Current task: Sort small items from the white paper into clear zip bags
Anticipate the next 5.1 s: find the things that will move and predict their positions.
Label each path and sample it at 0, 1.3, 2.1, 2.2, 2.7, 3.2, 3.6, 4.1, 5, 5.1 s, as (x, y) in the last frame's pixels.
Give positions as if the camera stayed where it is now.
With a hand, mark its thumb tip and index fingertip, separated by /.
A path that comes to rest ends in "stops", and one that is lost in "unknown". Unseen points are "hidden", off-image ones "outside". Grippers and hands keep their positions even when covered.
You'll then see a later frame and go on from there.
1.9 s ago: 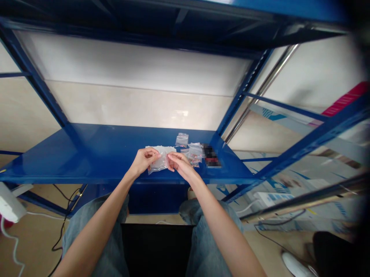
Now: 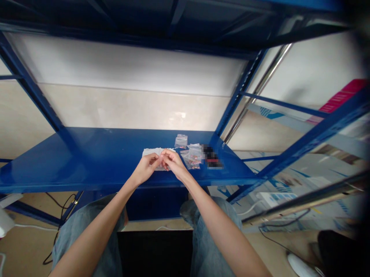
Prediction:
clear zip bag: (160, 161) (165, 158) (163, 153) (163, 152) (160, 146) (150, 139) (129, 158) (126, 159) stops
left hand: (165, 159)/(164, 164) (160, 161)/(158, 167) (158, 152)/(157, 151) (159, 152)/(158, 150) (155, 142)/(156, 138) (143, 140)/(144, 138) (126, 152)/(126, 143) (155, 164)/(156, 154) (151, 162)/(148, 163) (152, 159)/(149, 161)
right hand: (161, 154)/(162, 160) (169, 159)/(169, 153) (174, 147)/(170, 147) (173, 146)/(166, 147) (169, 147)/(164, 147) (168, 145)/(163, 147) (165, 139)/(160, 144) (159, 141)/(156, 148) (161, 163)/(161, 162) (161, 163)/(161, 163)

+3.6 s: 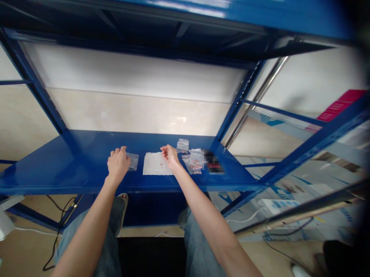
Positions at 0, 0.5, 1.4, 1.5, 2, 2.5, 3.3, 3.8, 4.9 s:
clear zip bag: hidden hidden hidden hidden (197, 157) (194, 155) (165, 163) (165, 166) (164, 167)
left hand: (129, 155)/(129, 147) (157, 168)/(158, 158) (153, 166)/(151, 167) (154, 163)/(151, 164) (161, 162)/(161, 162) (155, 162)/(160, 161) (163, 162)/(164, 163) (164, 164)/(162, 169) (164, 166)/(163, 170)
right hand: (167, 143)/(163, 148) (162, 145)/(158, 152) (163, 167)/(163, 166) (163, 167)/(163, 167) (167, 161)/(167, 162) (192, 152)/(189, 149) (169, 158)/(168, 161) (169, 163)/(168, 162) (166, 165)/(167, 168)

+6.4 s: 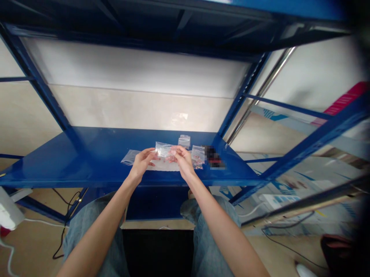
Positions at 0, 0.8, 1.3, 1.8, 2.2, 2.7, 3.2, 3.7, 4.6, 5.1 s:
clear zip bag: (164, 151) (164, 152) (160, 147) (144, 140) (132, 155) (137, 158) (133, 157) stops
left hand: (156, 152)/(156, 149) (160, 153)/(158, 146) (153, 146)/(151, 138) (141, 144)/(142, 145) (128, 153)/(127, 154) (138, 156)/(139, 151) (169, 171)/(173, 161) (161, 164)/(162, 158) (161, 162)/(162, 163) (167, 170)/(169, 171)
right hand: (171, 151)/(172, 149) (173, 148)/(168, 151) (166, 146)/(160, 150) unknown

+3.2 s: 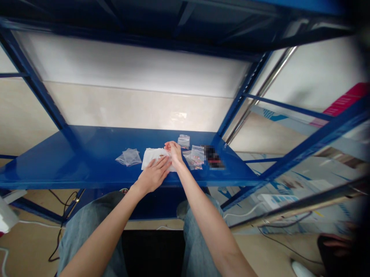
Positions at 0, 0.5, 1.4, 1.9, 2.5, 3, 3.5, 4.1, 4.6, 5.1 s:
left hand: (168, 172)/(173, 162) (160, 165)/(162, 158) (160, 162)/(161, 164) (167, 171)/(168, 172) (161, 166)/(166, 165) (164, 171)/(172, 167) (167, 174)/(175, 170) (165, 173)/(173, 171) (171, 177)/(176, 174) (160, 168)/(167, 164)
right hand: (169, 142)/(166, 145) (182, 148)/(178, 149) (199, 155)/(195, 154) (195, 155)/(188, 153) (165, 166)/(163, 158) (176, 166)/(178, 168) (174, 175)/(177, 175) (177, 171)/(178, 174) (168, 156)/(168, 158) (181, 150)/(180, 150)

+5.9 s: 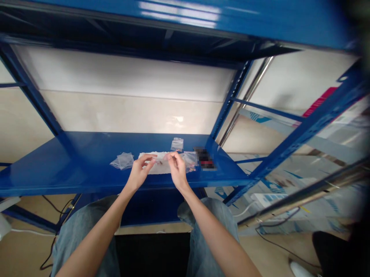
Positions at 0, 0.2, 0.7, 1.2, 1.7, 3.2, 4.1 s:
clear zip bag: (163, 160) (161, 161) (158, 162) (160, 165) (161, 163) (153, 154) (150, 156)
left hand: (156, 160)/(157, 157) (158, 161)/(158, 163) (158, 162)/(156, 162) (159, 164)/(160, 167) (156, 168)/(157, 170) (150, 155)/(149, 152) (153, 155)/(148, 142)
right hand: (170, 155)/(168, 161) (169, 154)/(168, 160) (159, 165)/(157, 163) (160, 165)/(160, 166) (165, 163)/(166, 156) (162, 156)/(161, 159) (159, 154)/(156, 158)

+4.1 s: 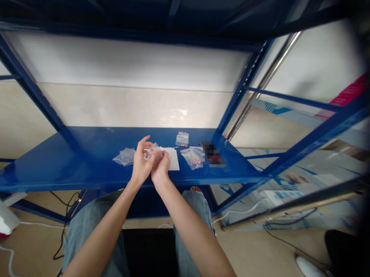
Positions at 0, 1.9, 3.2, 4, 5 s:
clear zip bag: (153, 152) (114, 159) (127, 156) stops
clear zip bag: (194, 156) (194, 156) (194, 156) (188, 153) (166, 162)
left hand: (157, 151)/(151, 137) (136, 153)/(138, 140) (164, 170)/(166, 157) (164, 163)/(160, 147) (164, 161)/(164, 161)
right hand: (163, 150)/(159, 154) (167, 137)/(166, 146) (176, 143)/(172, 146) (188, 146)/(184, 144) (170, 153)/(173, 147)

